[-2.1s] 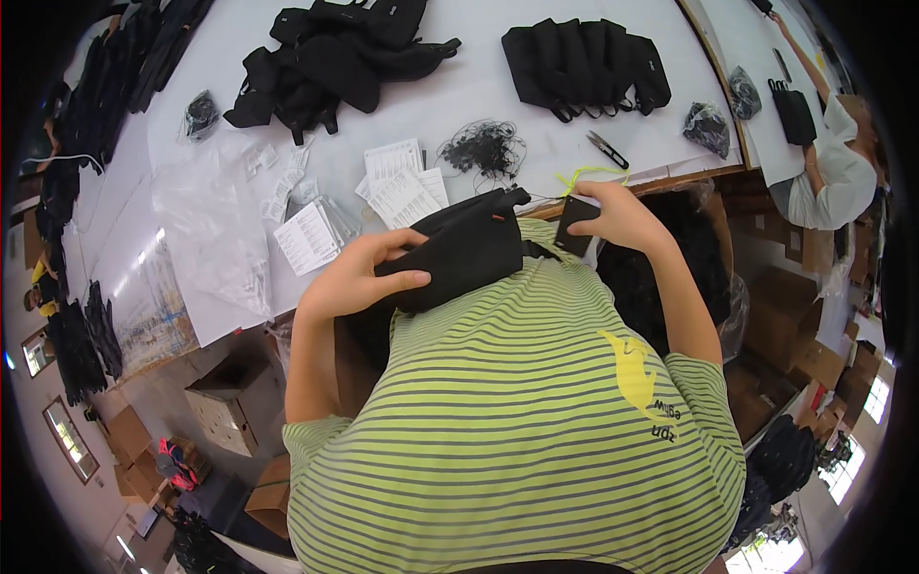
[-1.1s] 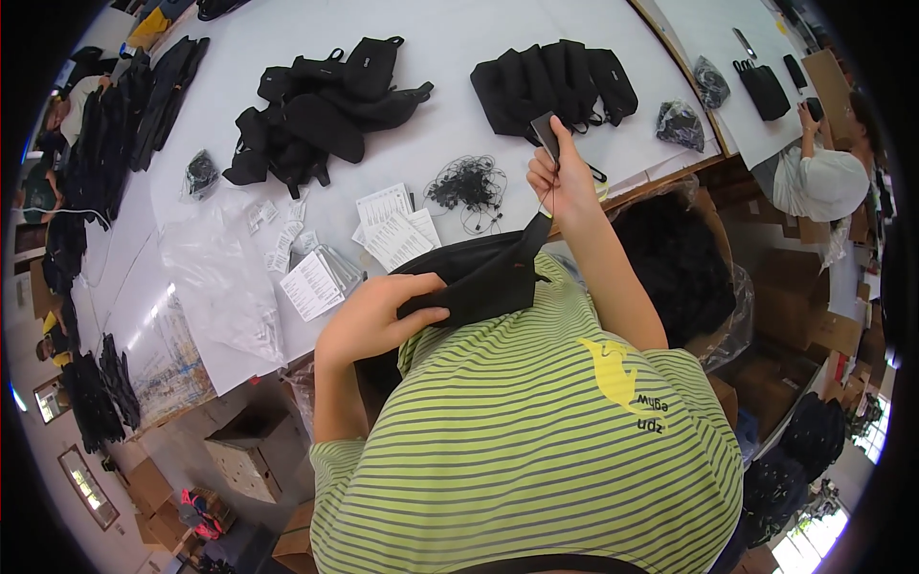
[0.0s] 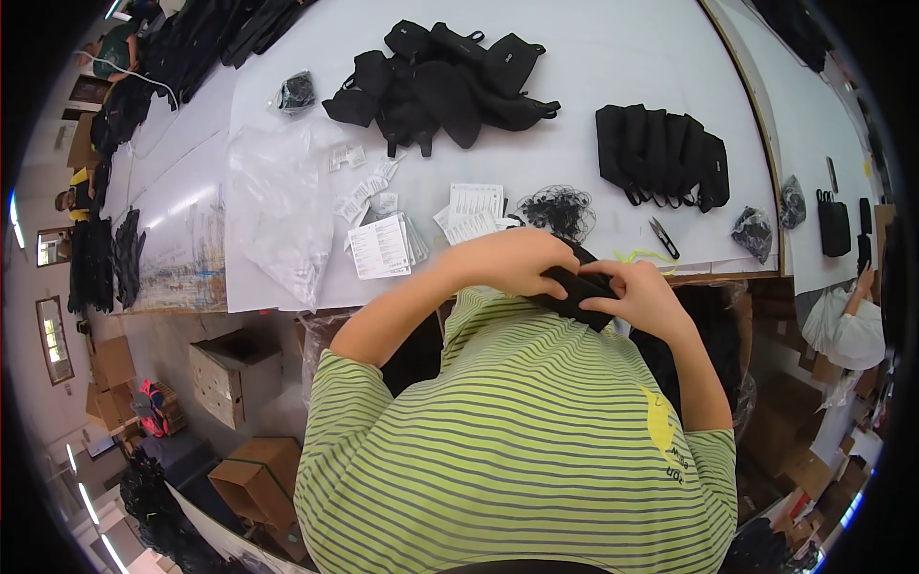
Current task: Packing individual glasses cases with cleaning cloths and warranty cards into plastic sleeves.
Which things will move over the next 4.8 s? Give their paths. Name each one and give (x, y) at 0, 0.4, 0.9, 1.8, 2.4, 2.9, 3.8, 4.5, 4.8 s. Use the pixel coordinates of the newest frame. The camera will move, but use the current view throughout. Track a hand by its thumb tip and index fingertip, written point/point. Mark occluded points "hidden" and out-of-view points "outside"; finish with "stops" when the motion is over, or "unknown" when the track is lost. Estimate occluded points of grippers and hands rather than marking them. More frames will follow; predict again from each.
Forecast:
black zippered glasses case: (577, 287) (552, 277) (557, 232) (532, 183) (567, 215) (575, 242) (523, 200) (513, 186) (538, 191)
left hand: (560, 297)/(566, 280) (393, 159)/(385, 152) (447, 149)/(440, 144) (516, 177)/(512, 158) (569, 226)/(562, 199) (581, 237)/(575, 212) (505, 155)/(525, 179) (490, 148)/(520, 155) (480, 153)/(513, 146)
right hand: (587, 309)/(593, 287) (591, 300)/(602, 287) (584, 262)/(589, 252) (588, 223)/(591, 215) (593, 224)/(595, 214) (644, 180)/(647, 174) (563, 276)/(559, 276) (571, 249)/(585, 226) (571, 242)/(603, 195)

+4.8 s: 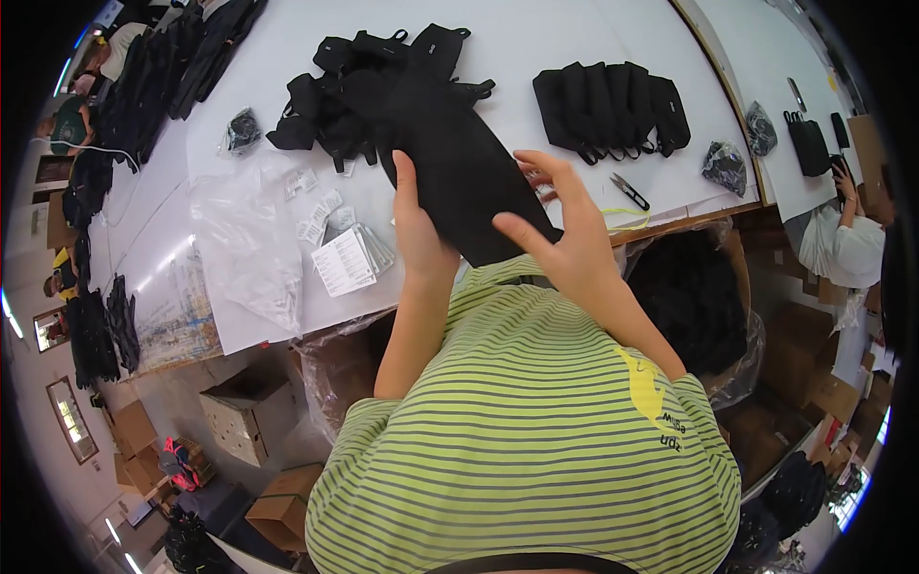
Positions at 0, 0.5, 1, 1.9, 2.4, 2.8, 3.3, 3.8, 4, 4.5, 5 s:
black zippered glasses case: (462, 175) (478, 187) (421, 195) (417, 187) (460, 200) (454, 193) (458, 164) (520, 165) (540, 152) (668, 105) (669, 110)
left hand: (398, 153)/(434, 137) (405, 160)/(401, 145) (399, 210)/(411, 183) (405, 204)/(414, 185) (446, 198)/(455, 173) (421, 184)/(436, 165) (418, 164)/(442, 151) (457, 183)/(436, 153) (450, 177)/(442, 162) (437, 234)/(406, 208) (432, 228)/(410, 210)
right hand: (505, 219)/(527, 163) (521, 230)/(532, 187) (524, 256)/(541, 228) (556, 267)/(559, 250) (533, 243)/(537, 230) (537, 235)/(546, 220) (524, 226)/(536, 188) (554, 190)/(551, 175) (583, 158)/(582, 147) (671, 126)/(669, 133) (552, 193)/(560, 189)

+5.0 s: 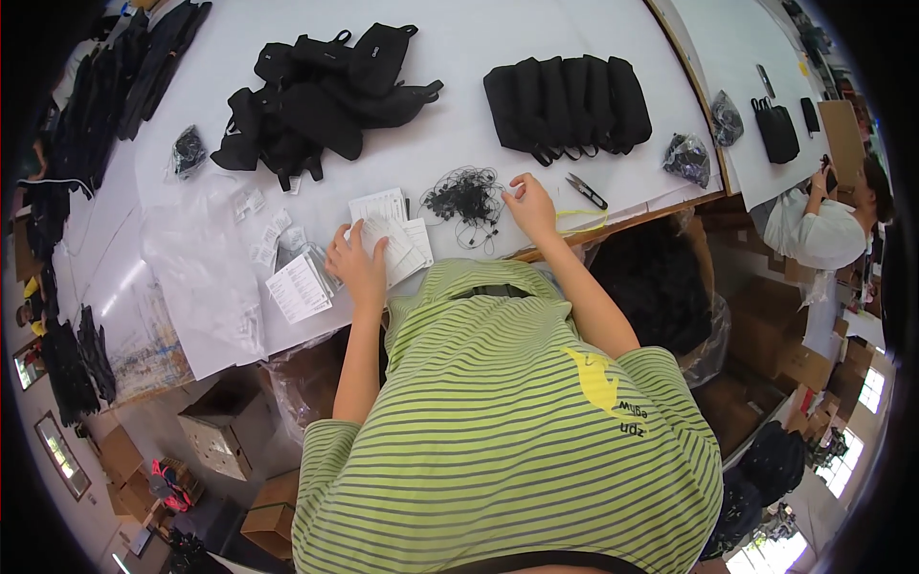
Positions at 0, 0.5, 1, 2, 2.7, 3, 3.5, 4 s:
black and white hang tag cards: (378, 227) (375, 233) (376, 246) (434, 241) stops
black tag string: hidden (528, 197) (519, 193) (485, 217) (462, 234) (463, 235) (466, 233) (462, 224)
left hand: (384, 242)/(361, 225) (371, 235)/(359, 234) (414, 247)/(375, 230) (460, 245)/(448, 228) (452, 247)/(438, 236) (451, 250)/(439, 239) (453, 246)/(442, 235) (447, 243)/(444, 234)
right hand: (506, 195)/(514, 190) (546, 201)/(551, 201) (529, 199)/(531, 192) (502, 210)/(507, 206) (467, 249)/(470, 239) (468, 246)/(472, 235) (466, 244)/(471, 233) (467, 234)/(474, 223)

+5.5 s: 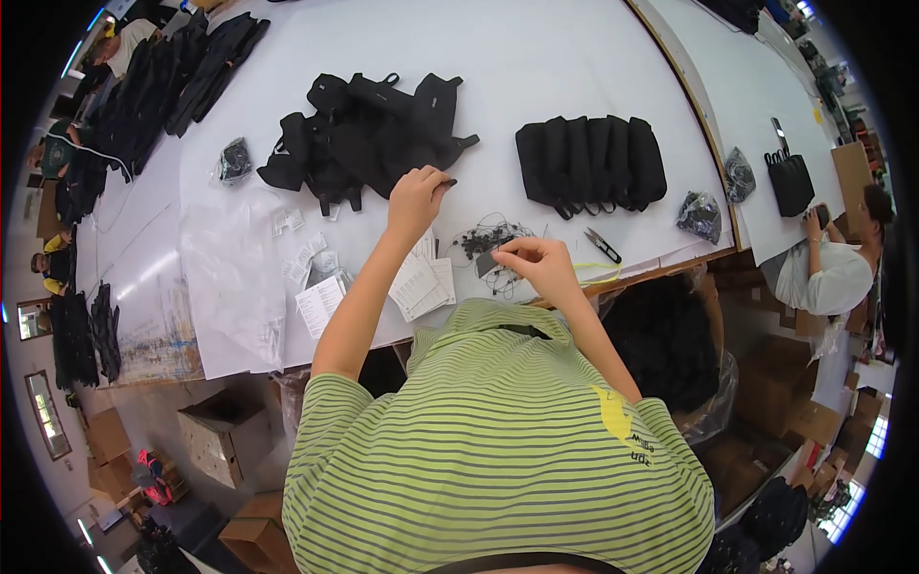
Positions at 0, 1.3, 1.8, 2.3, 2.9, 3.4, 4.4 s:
black and white hang tag cards: (490, 263) hidden (478, 301) (482, 302) (489, 302) (486, 295) (478, 273)
black tag string: hidden (466, 271) (479, 273) (482, 277) (482, 279) (475, 280) (563, 278)
black zippered glasses case: (411, 151) (454, 256) (454, 265) (455, 264) (457, 261) (467, 258) (478, 313)
left hand: (446, 185)/(446, 179) (440, 265)/(438, 264) (458, 277)/(459, 275) (468, 284)/(468, 288) (477, 288)/(472, 287) (476, 282)/(469, 281) (454, 311)/(454, 285)
right hand: (498, 257)/(499, 258) (481, 284)/(482, 277) (491, 278)/(491, 265) (496, 269)/(493, 269) (484, 273)/(488, 279) (478, 277)/(483, 282) (603, 258)/(593, 268)

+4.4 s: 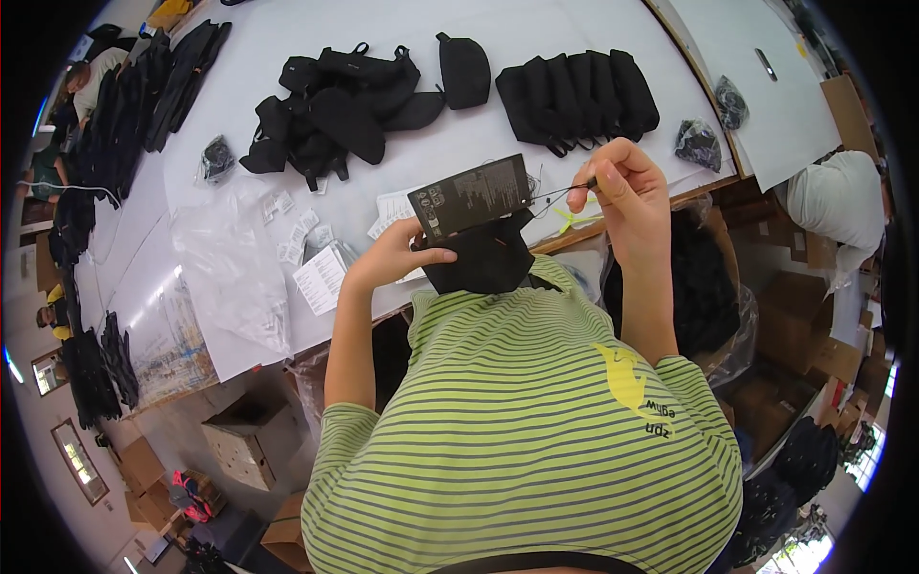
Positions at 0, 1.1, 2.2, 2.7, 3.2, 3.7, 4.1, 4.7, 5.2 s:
black and white hang tag cards: (470, 198) (540, 273) (552, 129) hidden hidden hidden hidden hidden hidden
black zippered glasses case: (481, 258) (496, 309) (487, 280) (498, 248) (487, 253) (466, 217) (467, 207) (417, 178) (444, 189)
left hand: (456, 258)/(452, 234) (457, 315)/(456, 303) (463, 288)/(453, 274) (479, 257)/(470, 240) (329, 207)/(310, 199) (323, 204)/(308, 195) (341, 177)/(331, 173) (411, 194)/(410, 165) (443, 189)/(441, 174)
right hand: (602, 163)/(593, 177) (553, 301)/(508, 261) (567, 128)/(560, 153) (493, 225)/(506, 213) (526, 266)/(546, 246) (506, 241)/(523, 225) (509, 233)/(522, 219) (467, 219)/(479, 204) (504, 169)/(497, 170)

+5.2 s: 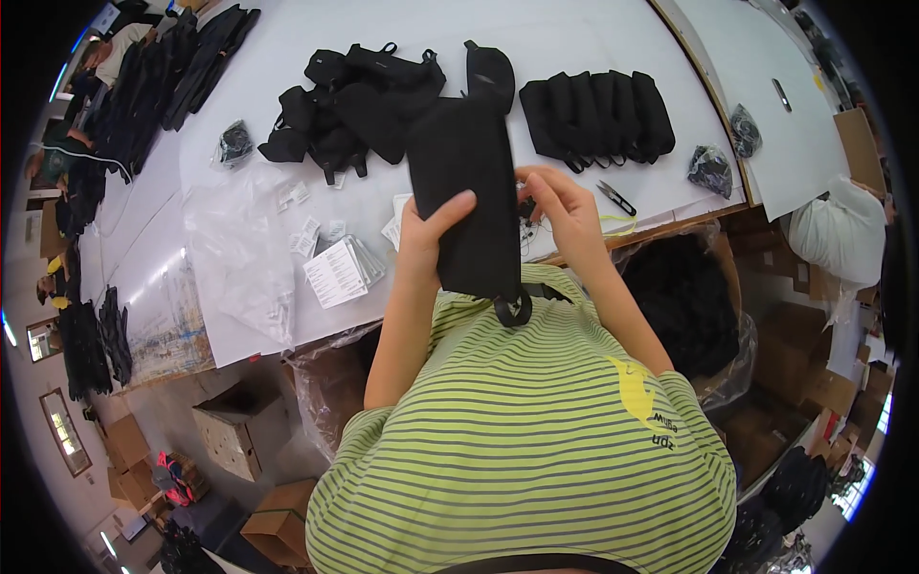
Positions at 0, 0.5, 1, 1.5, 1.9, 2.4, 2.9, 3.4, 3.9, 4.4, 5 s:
black zippered glasses case: (467, 194) (472, 200) (424, 186) (442, 168) (463, 178) (505, 223) (509, 241) (680, 89) (654, 122) stops
left hand: (467, 193)/(464, 179) (473, 191)/(477, 184) (404, 168)/(428, 162) (398, 173)/(431, 151) (392, 172)/(419, 157) (447, 235)/(427, 175) (442, 216)/(449, 213) (422, 244)/(391, 218) (420, 253)/(379, 229) (411, 246)/(377, 229) (421, 232)/(420, 217)
right hand: (526, 179)/(519, 180) (517, 193)/(521, 181) (490, 265)/(494, 256) (498, 252)/(489, 208) (518, 230)/(506, 207) (566, 192)/(557, 185) (558, 227)/(553, 205) (682, 115)/(699, 116) (642, 124)/(658, 119) (562, 185)/(567, 184) (574, 153)/(571, 156)

